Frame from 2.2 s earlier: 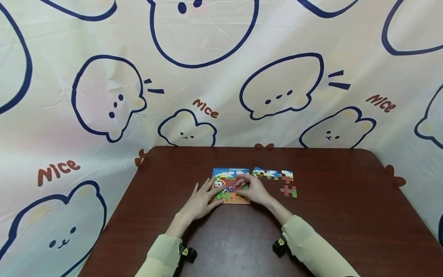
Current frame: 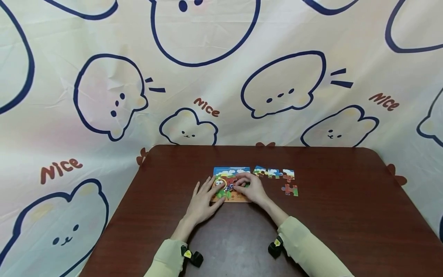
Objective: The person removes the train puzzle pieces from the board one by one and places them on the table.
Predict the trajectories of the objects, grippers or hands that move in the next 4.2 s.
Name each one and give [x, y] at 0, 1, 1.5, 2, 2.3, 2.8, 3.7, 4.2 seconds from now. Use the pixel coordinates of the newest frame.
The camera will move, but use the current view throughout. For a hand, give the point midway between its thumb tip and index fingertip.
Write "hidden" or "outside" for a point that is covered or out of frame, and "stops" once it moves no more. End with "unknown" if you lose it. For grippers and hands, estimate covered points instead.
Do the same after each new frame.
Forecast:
red and blue puzzle piece: [231, 183] [248, 184] [265, 185] [271, 186] [274, 187] [275, 186] [275, 187] hidden
right hand: [230, 181] [248, 181] [264, 183] [271, 185] [273, 185] [273, 186] [275, 184] [254, 177]

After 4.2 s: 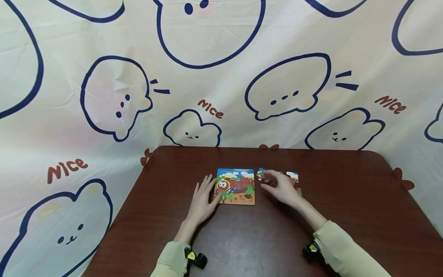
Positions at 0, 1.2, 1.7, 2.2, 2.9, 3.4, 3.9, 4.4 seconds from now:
right hand: [257, 179] [229, 182] [228, 183] stops

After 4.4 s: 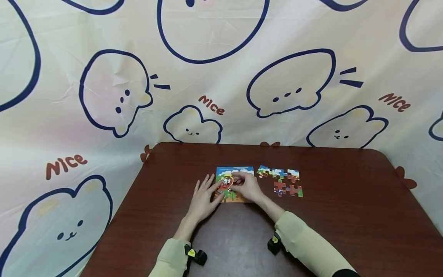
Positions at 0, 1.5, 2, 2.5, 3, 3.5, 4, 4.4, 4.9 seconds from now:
train face puzzle piece: [227, 181] [263, 181] [265, 184] [265, 185] [264, 186] hidden hidden hidden hidden
right hand: [226, 181] [259, 181] [261, 184] [262, 185] [262, 185] [248, 193] [243, 194] stops

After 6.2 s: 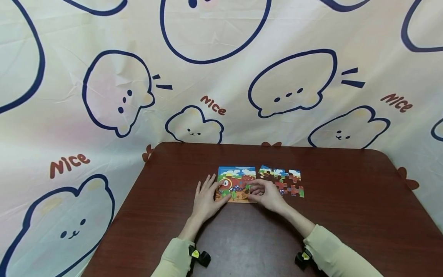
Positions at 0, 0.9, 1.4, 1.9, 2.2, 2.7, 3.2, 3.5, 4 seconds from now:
cactus and rock corner puzzle piece: [251, 194] [265, 194] [283, 199] [297, 204] [297, 205] [298, 206] [297, 208] stops
right hand: [243, 190] [264, 192] [282, 198] [296, 203] [296, 205] [296, 206] [298, 208] [296, 204] [268, 191]

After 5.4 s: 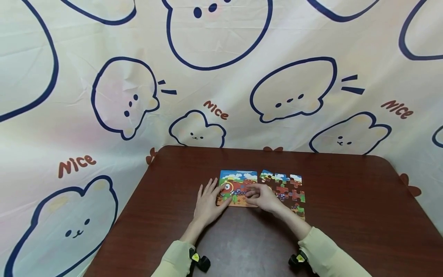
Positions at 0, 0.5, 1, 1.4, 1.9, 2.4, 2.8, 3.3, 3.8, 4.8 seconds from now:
orange and green edge puzzle piece: [239, 200] [238, 199] [239, 199] [239, 199] [239, 199] [245, 198] [264, 201] [277, 204] [282, 208] [281, 208]
right hand: [241, 194] [237, 194] [234, 198] [235, 200] [233, 199] [240, 197] [258, 201] [271, 205] [276, 208] [277, 203]

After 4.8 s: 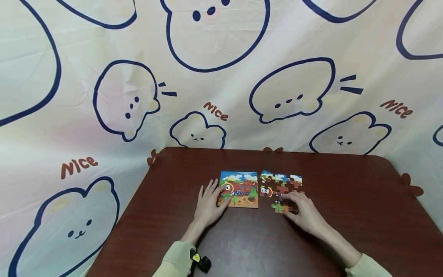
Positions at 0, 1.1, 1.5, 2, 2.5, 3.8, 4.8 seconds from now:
right hand: [277, 203] [233, 197] [226, 198] [227, 195] [224, 197] [223, 195] unknown

